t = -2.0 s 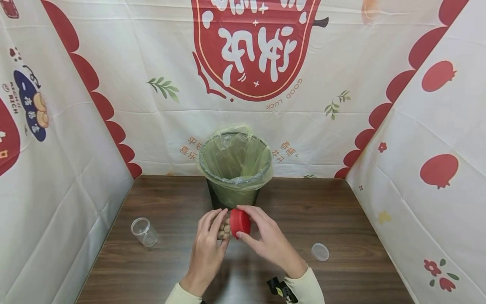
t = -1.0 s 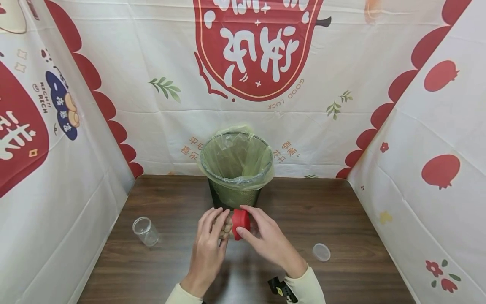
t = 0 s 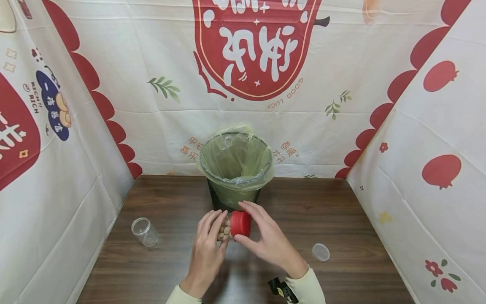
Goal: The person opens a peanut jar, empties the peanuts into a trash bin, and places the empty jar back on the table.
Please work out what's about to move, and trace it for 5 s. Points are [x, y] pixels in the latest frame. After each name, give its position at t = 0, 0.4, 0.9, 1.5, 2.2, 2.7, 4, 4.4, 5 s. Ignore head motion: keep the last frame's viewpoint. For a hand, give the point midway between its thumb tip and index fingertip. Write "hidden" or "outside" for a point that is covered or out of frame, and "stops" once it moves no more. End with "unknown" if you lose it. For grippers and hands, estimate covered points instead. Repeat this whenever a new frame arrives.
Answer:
clear plastic peanut jar: [225, 226] [226, 227] [224, 222] [211, 214] [196, 209] [196, 211] [191, 205] [178, 193] [169, 172]
red jar lid: [241, 224] [242, 224] [251, 217] [275, 213] [301, 202] [298, 215] [306, 230] stops
bunch of peanuts: [224, 230] [227, 231] [220, 225] [210, 217] [196, 212] [196, 214] [191, 206] [178, 197] [169, 176]
left hand: [234, 225] [235, 223] [227, 221] [215, 215] [204, 210] [205, 212] [198, 204] [185, 194] [177, 172]
right hand: [244, 220] [247, 218] [254, 216] [280, 213] [307, 201] [305, 215] [309, 219] [303, 201] [289, 164]

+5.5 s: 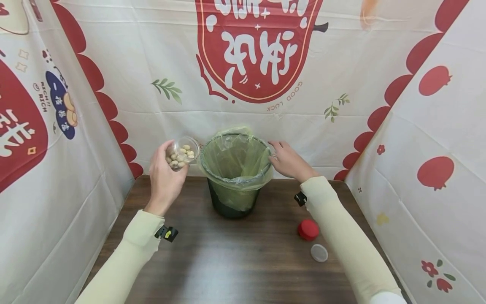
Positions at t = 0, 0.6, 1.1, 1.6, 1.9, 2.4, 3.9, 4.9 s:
clear plastic peanut jar: [182, 153] [197, 131] [205, 119] [208, 119] [213, 122] [216, 130] [217, 122] [213, 120]
bunch of peanuts: [181, 156] [195, 135] [202, 124] [206, 123] [212, 126] [228, 153] hidden hidden
left hand: [188, 152] [203, 130] [207, 119] [208, 116] [214, 118] [220, 121] [218, 115] [214, 114]

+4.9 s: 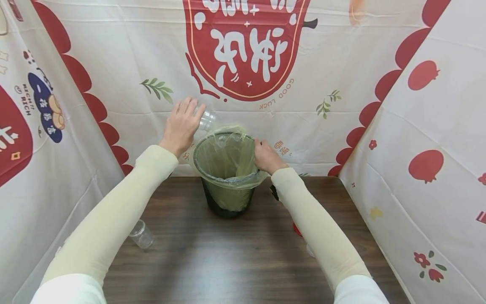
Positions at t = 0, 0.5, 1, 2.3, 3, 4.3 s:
clear plastic peanut jar: [204, 119] [204, 126] [202, 129] [202, 131] [182, 117] [167, 190]
left hand: [205, 113] [208, 118] [204, 122] [204, 125] [186, 117] [176, 191]
right hand: [265, 146] [265, 146] [265, 147] [265, 147] [273, 137] [298, 186]

